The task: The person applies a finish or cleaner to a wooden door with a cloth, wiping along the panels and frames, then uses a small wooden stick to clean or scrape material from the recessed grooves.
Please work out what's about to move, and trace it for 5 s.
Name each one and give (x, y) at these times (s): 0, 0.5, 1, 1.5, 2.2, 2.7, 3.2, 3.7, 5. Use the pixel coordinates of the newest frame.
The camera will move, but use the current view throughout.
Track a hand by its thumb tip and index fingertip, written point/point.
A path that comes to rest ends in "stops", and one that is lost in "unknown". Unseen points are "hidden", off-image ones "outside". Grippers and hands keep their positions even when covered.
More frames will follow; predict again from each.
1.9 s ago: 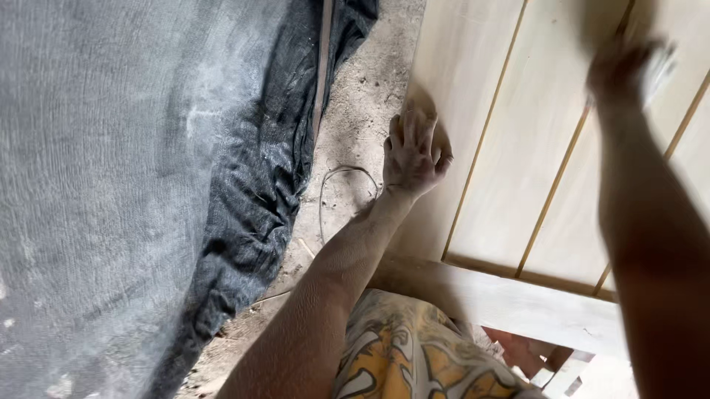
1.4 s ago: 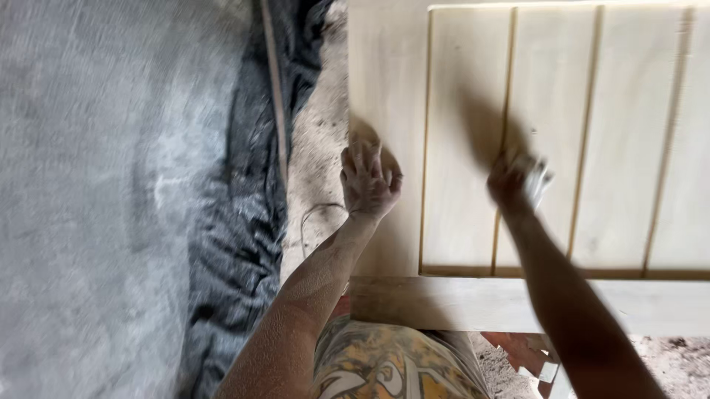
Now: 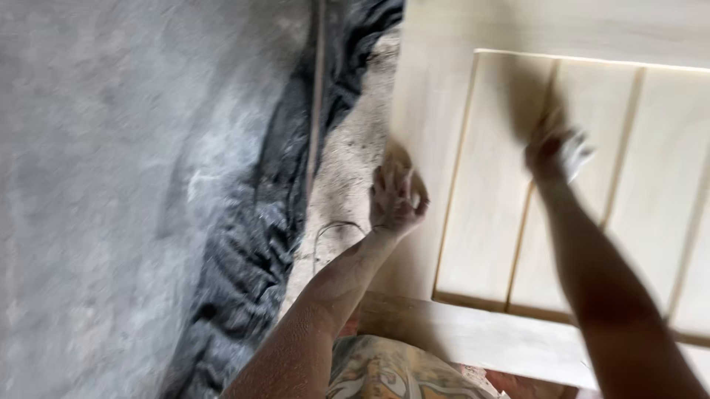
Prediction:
small wooden stick: (551, 124) (532, 202) (543, 157) (544, 158) (520, 258) (520, 265) (520, 272) (558, 77) (486, 65)
left hand: (427, 201)/(407, 163) (426, 203)/(405, 166) (426, 197)/(405, 160) (425, 202)/(405, 165) (444, 68)/(442, 41) (415, 267)/(421, 240) (407, 168)/(380, 156) stops
right hand: (540, 130)/(564, 111) (519, 195)/(537, 192) (529, 168)/(553, 149) (529, 164)/(549, 149) (513, 260)/(523, 248) (534, 113)/(546, 103) (508, 277)/(526, 270) (541, 98)/(564, 94) (481, 78)/(507, 67)

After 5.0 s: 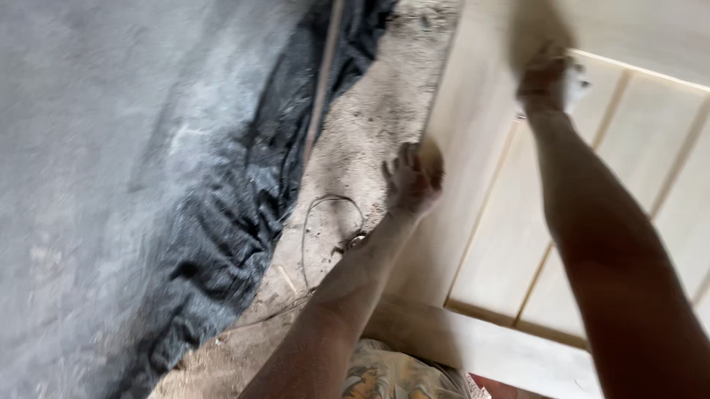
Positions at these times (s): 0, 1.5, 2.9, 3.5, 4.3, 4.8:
small wooden stick: (546, 53) (500, 178) (521, 124) (490, 231) (553, 96) (464, 265)
left hand: (442, 170)/(412, 142) (438, 166)/(410, 143) (348, 13)/(345, 6) (552, 32)/(544, 34) (538, 71)/(568, 84) (463, 256)/(464, 256)
right hand: (537, 68)/(568, 59) (494, 194)/(502, 183) (519, 135)/(516, 134) (489, 227)/(490, 224) (531, 104)/(544, 111) (429, 314)/(408, 340)

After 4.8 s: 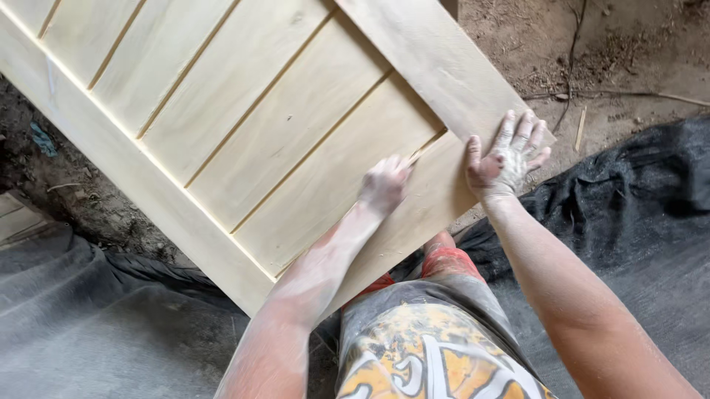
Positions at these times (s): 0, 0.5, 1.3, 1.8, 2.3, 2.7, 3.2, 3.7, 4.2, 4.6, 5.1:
small wooden stick: (410, 161) (392, 174) (444, 138) (315, 251) (418, 159) (325, 240) (409, 161) (374, 205) (345, 229) (383, 189) (334, 236)
left hand: (406, 171)/(405, 169) (384, 190)/(385, 178) (445, 144)/(440, 141) (322, 249)/(325, 243) (410, 172)/(412, 165) (324, 241)/(331, 233) (404, 173)/(408, 168) (372, 207)/(378, 200) (343, 231)/(350, 222) (378, 196)/(387, 187) (334, 239)/(342, 229)
right hand: (473, 136)/(514, 112) (476, 140)/(513, 115) (480, 141)/(517, 119) (483, 143)/(517, 123) (478, 146)/(505, 134) (481, 141)/(516, 121) (479, 143)/(514, 120) (481, 147)/(516, 124) (486, 143)/(518, 121) stops

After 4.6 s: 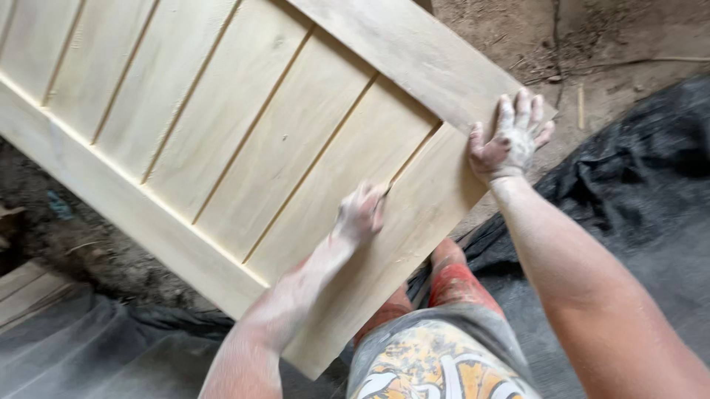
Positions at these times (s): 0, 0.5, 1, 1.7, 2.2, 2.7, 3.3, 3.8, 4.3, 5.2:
small wooden stick: (384, 193) (343, 250) (439, 137) (366, 224) (371, 212) (328, 263) (359, 229) (315, 284) (318, 268) (360, 223)
left hand: (380, 201)/(388, 190) (344, 253)/(349, 240) (429, 148)/(428, 145) (366, 225)/(370, 215) (372, 218)/(375, 209) (334, 260)/(329, 263) (363, 231)/(359, 230) (306, 307)/(302, 299) (308, 258)/(320, 255) (376, 221)/(362, 223)

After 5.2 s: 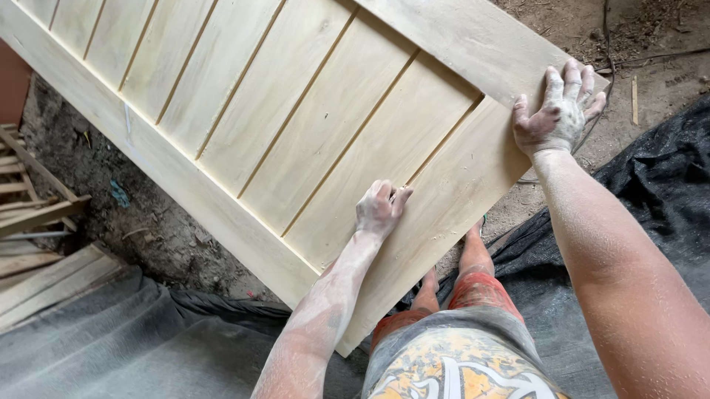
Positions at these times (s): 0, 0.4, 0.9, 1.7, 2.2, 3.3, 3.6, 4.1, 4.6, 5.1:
small wooden stick: (394, 194) (392, 198) (389, 204) (476, 108) (351, 223) (351, 251) (400, 192) (417, 176) (407, 190) (390, 214)
left hand: (410, 192)/(396, 195) (392, 203)/(396, 191) (389, 212)/(391, 202) (472, 117)/(473, 110) (349, 259)/(348, 261) (347, 255)/(344, 256) (398, 196)/(396, 197) (416, 181)/(410, 183) (404, 198)/(401, 199) (386, 217)/(379, 218)
right hand: (524, 101)/(555, 71) (525, 100)/(556, 72) (525, 103)/(555, 76) (524, 100)/(554, 76) (529, 88)/(556, 70) (531, 100)/(560, 73) (526, 102)/(556, 76) (526, 100)/(554, 75) (527, 106)/(557, 81) (532, 112)/(556, 86)

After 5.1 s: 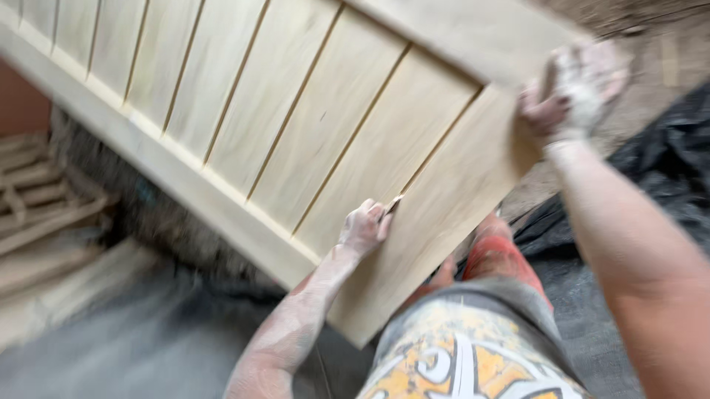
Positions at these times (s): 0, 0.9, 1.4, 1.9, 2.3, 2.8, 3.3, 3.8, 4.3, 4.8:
small wooden stick: (392, 207) (419, 174) (438, 146) (378, 223) (379, 221) (409, 177) (427, 130) (479, 86) (479, 86) (483, 82)
left hand: (388, 211)/(381, 212) (414, 179)/(407, 184) (436, 149)/(431, 152) (380, 229)/(376, 229) (376, 226)/(370, 226) (408, 187)/(410, 180) (441, 129)/(433, 122) (491, 76)/(483, 80) (487, 78)/(481, 83) (483, 75)/(480, 86)

